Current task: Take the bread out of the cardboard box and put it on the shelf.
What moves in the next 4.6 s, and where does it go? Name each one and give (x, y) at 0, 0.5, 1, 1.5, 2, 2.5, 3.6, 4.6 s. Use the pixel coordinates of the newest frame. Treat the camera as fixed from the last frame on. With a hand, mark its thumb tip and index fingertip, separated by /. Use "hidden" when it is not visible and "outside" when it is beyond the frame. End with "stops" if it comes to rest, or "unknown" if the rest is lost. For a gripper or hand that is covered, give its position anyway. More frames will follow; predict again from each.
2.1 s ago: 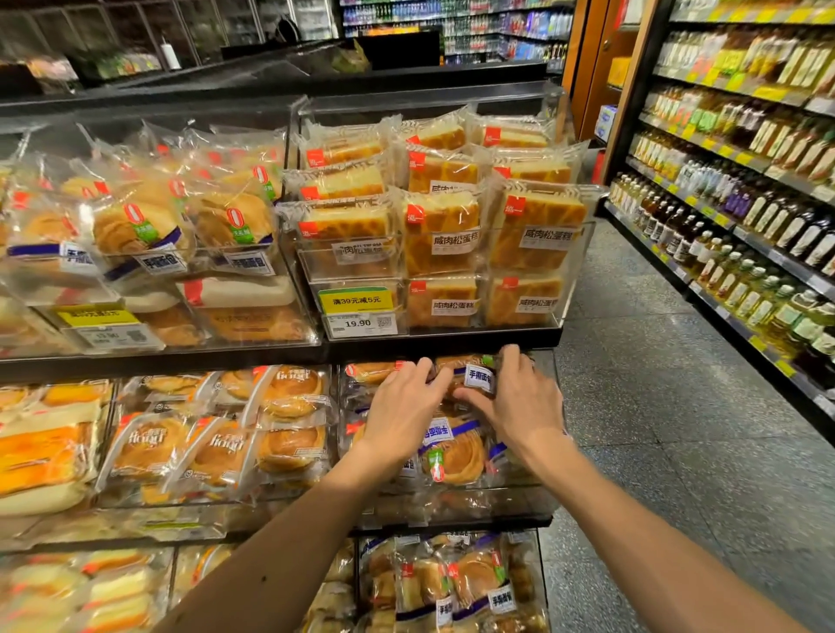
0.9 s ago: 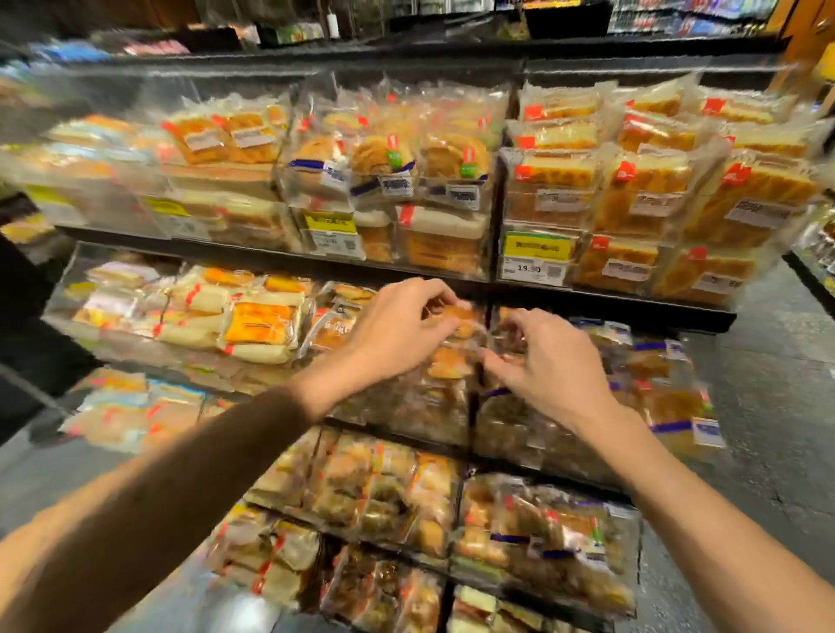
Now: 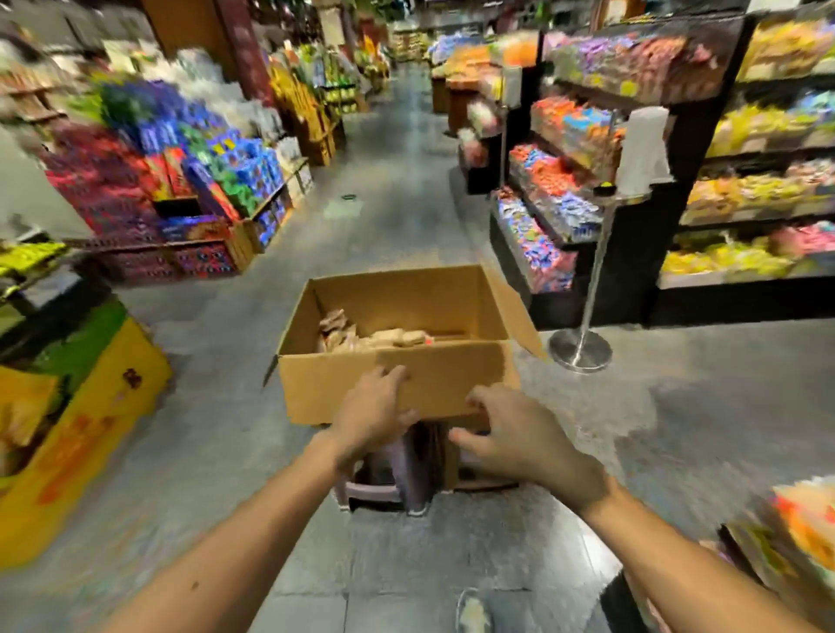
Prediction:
blue-label sandwich bread pack: hidden hidden (369, 402) (369, 402) (365, 388) (360, 351) (352, 296) (616, 185)
blue-label sandwich bread pack: hidden (384, 336) (384, 336) (384, 336) (384, 336) (384, 341) (384, 302) (568, 225)
left hand: (420, 411)/(406, 378) (364, 331)/(359, 328) (358, 363)/(353, 364) (364, 395)/(365, 375) (363, 384)/(359, 381) (360, 351)/(353, 347) (351, 293)/(353, 300) (611, 178)/(617, 185)
right hand: (446, 428)/(464, 405) (383, 323)/(392, 322) (378, 350)/(387, 353) (377, 361)/(385, 355) (378, 356)/(380, 359) (390, 329)/(393, 330) (379, 298)/(380, 301) (557, 193)/(614, 210)

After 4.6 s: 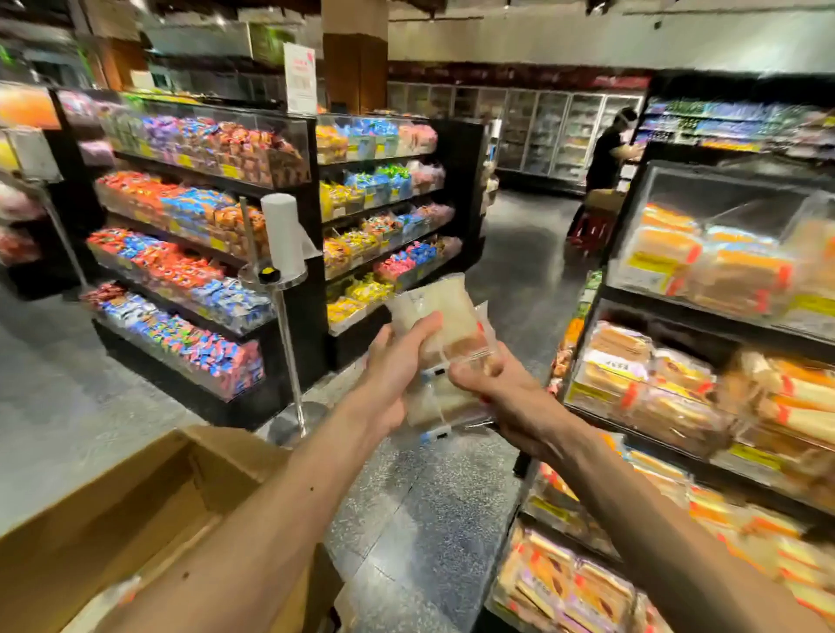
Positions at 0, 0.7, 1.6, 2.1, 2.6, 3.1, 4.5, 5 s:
blue-label sandwich bread pack: (438, 322) (696, 355) (737, 219) (768, 232) (769, 237) (758, 229) stops
blue-label sandwich bread pack: (450, 398) (804, 421) (811, 253) outside outside outside (700, 207) (695, 213)
left hand: (442, 321)/(432, 320) (726, 354)/(711, 356) (743, 217)/(737, 204) (764, 212)/(792, 205) (791, 221)/(784, 214) (758, 248)/outside (681, 213)/(708, 188) (674, 215)/(696, 206)
right hand: (438, 373)/(449, 349) (814, 423)/(802, 408) (831, 255)/(806, 262) outside outside outside (833, 234)/(820, 240) (830, 228)/(814, 231)

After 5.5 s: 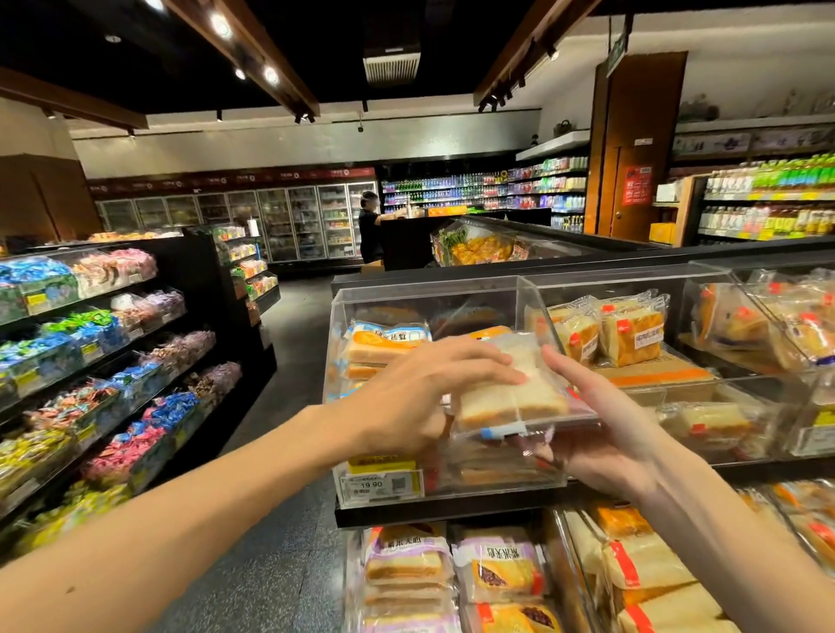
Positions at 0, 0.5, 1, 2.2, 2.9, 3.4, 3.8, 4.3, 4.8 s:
blue-label sandwich bread pack: (511, 388) (396, 334) (395, 392) (385, 389) stops
purple-label sandwich bread pack: hidden (529, 403) (546, 418) (529, 495) outside outside outside stops
left hand: (479, 412)/(521, 368) (411, 297)/(406, 292) (431, 391)/(439, 367) (510, 463)/(528, 413) outside/(416, 616) outside/(370, 609) outside unknown
right hand: (535, 348)/(501, 366) (542, 386)/(517, 371) (558, 416)/(546, 384) (562, 470)/(559, 394) outside outside outside unknown

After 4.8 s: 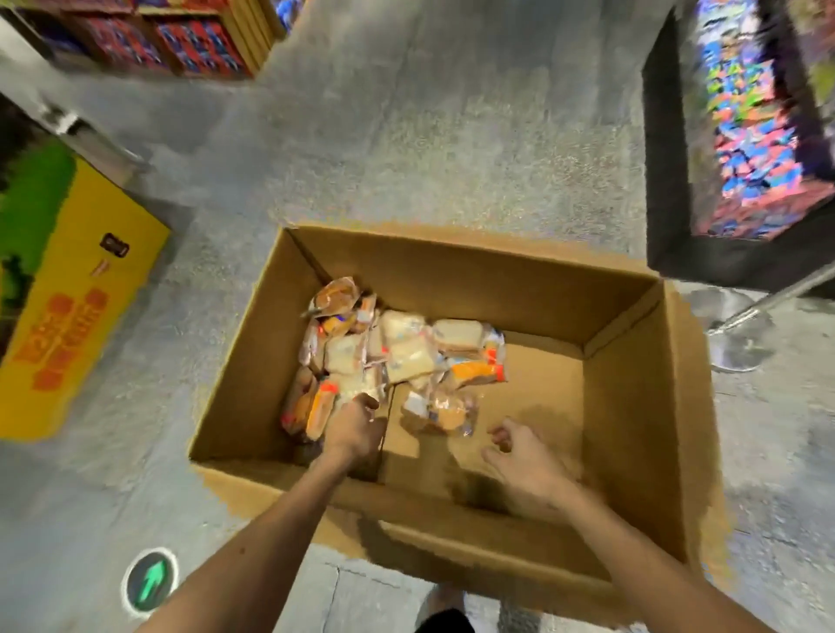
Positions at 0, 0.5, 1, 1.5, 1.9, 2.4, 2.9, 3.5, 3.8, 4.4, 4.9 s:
purple-label sandwich bread pack: hidden hidden hidden hidden (372, 397) (378, 410) (453, 384) outside hidden hidden hidden
blue-label sandwich bread pack: (458, 334) (458, 334) (458, 334) (443, 359) (460, 376) (478, 412) (549, 409) outside hidden hidden hidden
left hand: (385, 421)/(378, 413) (364, 384)/(357, 335) (363, 385)/(369, 356) (366, 403)/(362, 363) (356, 411)/(367, 388) (373, 407)/(379, 396) (474, 379)/(458, 359) unknown
right hand: (481, 447)/(482, 430) (414, 369)/(410, 339) (401, 373)/(407, 347) (437, 362)/(451, 340) (453, 390)/(467, 364) (467, 421)/(479, 406) (539, 418)/(555, 390) unknown

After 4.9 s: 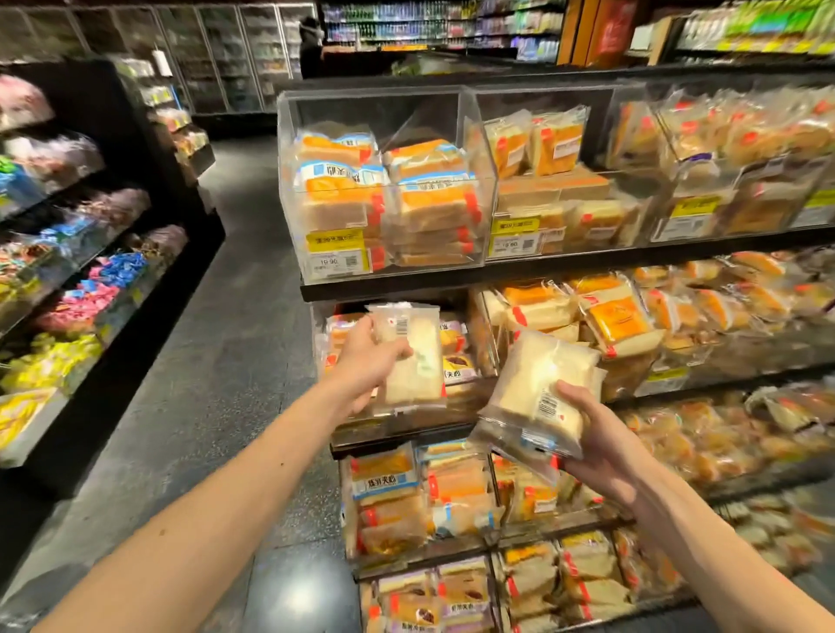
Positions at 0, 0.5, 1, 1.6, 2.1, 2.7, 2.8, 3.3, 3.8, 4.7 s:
purple-label sandwich bread pack: (410, 354) (443, 332) (431, 326) stops
blue-label sandwich bread pack: (541, 394) (560, 342) (549, 332) (506, 344) (467, 301) (428, 80) (436, 111) (443, 145) (427, 143) (427, 143)
blue-label sandwich bread pack: hidden hidden hidden (546, 325) (519, 292) (504, 230) (512, 231) (510, 224) (493, 186) (348, 104)
purple-label sandwich bread pack: hidden hidden hidden hidden hidden (450, 233) (456, 233) (463, 224) (438, 193) (428, 171)
left hand: (408, 350)/(400, 330) (444, 358)/(452, 342) (449, 355)/(451, 354) (535, 350)/(486, 329) (487, 295)/(462, 267) (407, 100)/(411, 64) (406, 127)/(425, 98) (450, 148)/(440, 138) (466, 101)/(456, 158) (321, 107)/(339, 78)
right hand: (552, 388)/(525, 392) (573, 338)/(549, 345) (564, 328)/(542, 332) (541, 357)/(527, 324) (512, 319)/(505, 282) (481, 232)/(481, 228) (488, 229)/(488, 219) (488, 208)/(497, 198) (468, 176)/(470, 162) (435, 157)/(429, 145)

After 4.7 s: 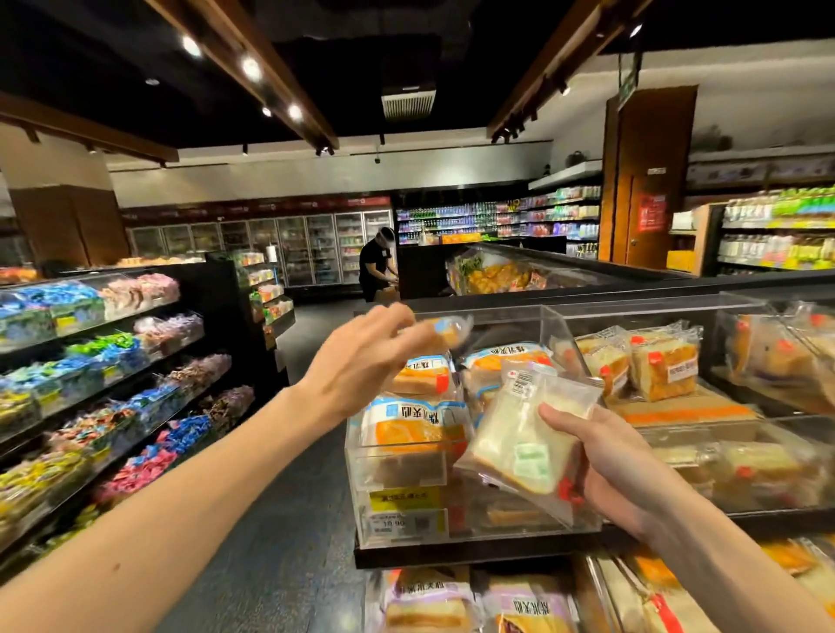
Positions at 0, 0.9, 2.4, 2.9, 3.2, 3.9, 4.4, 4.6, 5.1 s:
blue-label sandwich bread pack: (428, 337) (427, 361) (417, 355) (417, 355) (417, 355) hidden hidden hidden hidden
purple-label sandwich bread pack: (530, 431) (524, 431) outside outside outside hidden hidden hidden hidden
left hand: (400, 349)/(423, 326) (429, 376)/(427, 356) outside/(502, 601) outside/(512, 620) outside unknown
right hand: (537, 411)/(525, 393) (524, 406)/(522, 384) outside/(573, 614) outside outside unknown

